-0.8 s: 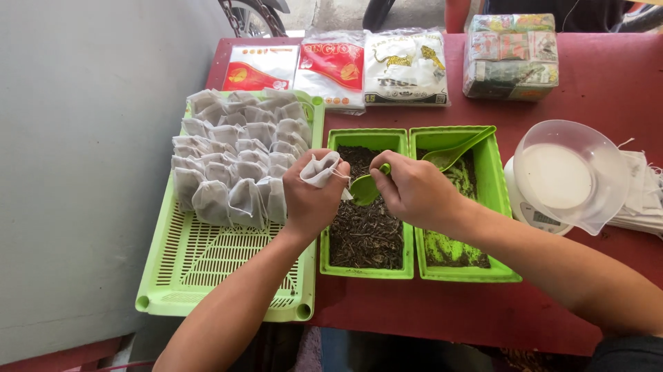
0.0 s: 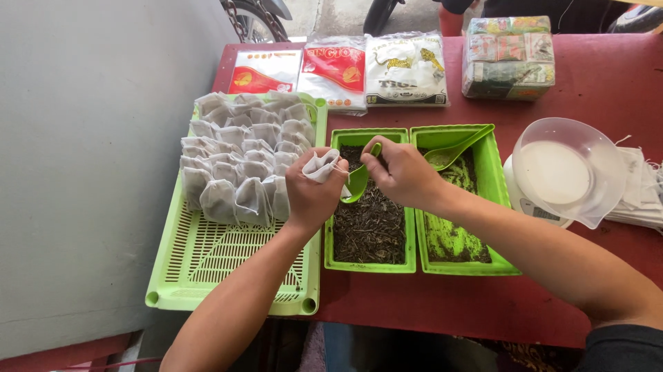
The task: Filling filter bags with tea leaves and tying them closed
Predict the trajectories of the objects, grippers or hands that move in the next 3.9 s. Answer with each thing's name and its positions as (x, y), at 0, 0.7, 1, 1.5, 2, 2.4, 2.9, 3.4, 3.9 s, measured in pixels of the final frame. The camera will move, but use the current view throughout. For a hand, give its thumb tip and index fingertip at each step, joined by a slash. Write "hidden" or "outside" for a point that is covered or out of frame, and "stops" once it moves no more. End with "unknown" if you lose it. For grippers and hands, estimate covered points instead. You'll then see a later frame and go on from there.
green plastic spoon: (360, 177) (381, 194) (386, 172) (385, 181) (370, 198) (384, 171) (388, 172) (392, 149) (381, 152)
white drawstring filter bag: (322, 168) (335, 173) (340, 175) (333, 170) (329, 170) (331, 171) (340, 176) stops
left hand: (344, 161)/(341, 162) (353, 167)/(352, 167) (361, 174)/(358, 170) (354, 168)/(352, 167) (350, 164)/(347, 166) (352, 165)/(349, 166) (359, 173)/(354, 170) stops
right hand: (364, 155)/(363, 166) (387, 169)/(386, 179) (391, 153)/(389, 156) (391, 160)/(390, 173) (374, 180)/(370, 188) (396, 155)/(389, 163) (397, 158)/(391, 164) (403, 133)/(396, 138) (385, 143)/(384, 142)

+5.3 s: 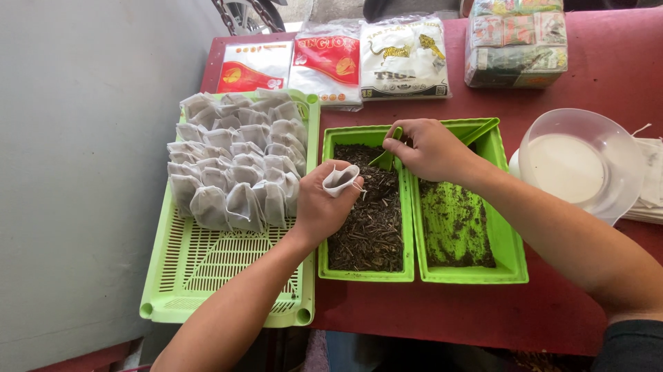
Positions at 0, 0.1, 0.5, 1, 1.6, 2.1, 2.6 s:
white drawstring filter bag: (341, 182) (341, 181) (340, 177) (336, 177) (329, 173) (322, 172) (322, 171)
left hand: (360, 179)/(356, 175) (361, 179)/(355, 172) (358, 175)/(355, 170) (352, 172)/(351, 167) (346, 170)/(344, 164) (339, 166)/(336, 161) (338, 166)/(337, 161)
right hand: (386, 145)/(389, 152) (387, 146)/(386, 152) (393, 130)/(390, 142) (401, 124)/(398, 133) (399, 126)/(398, 134) (393, 125)/(392, 132) (388, 134)/(387, 143)

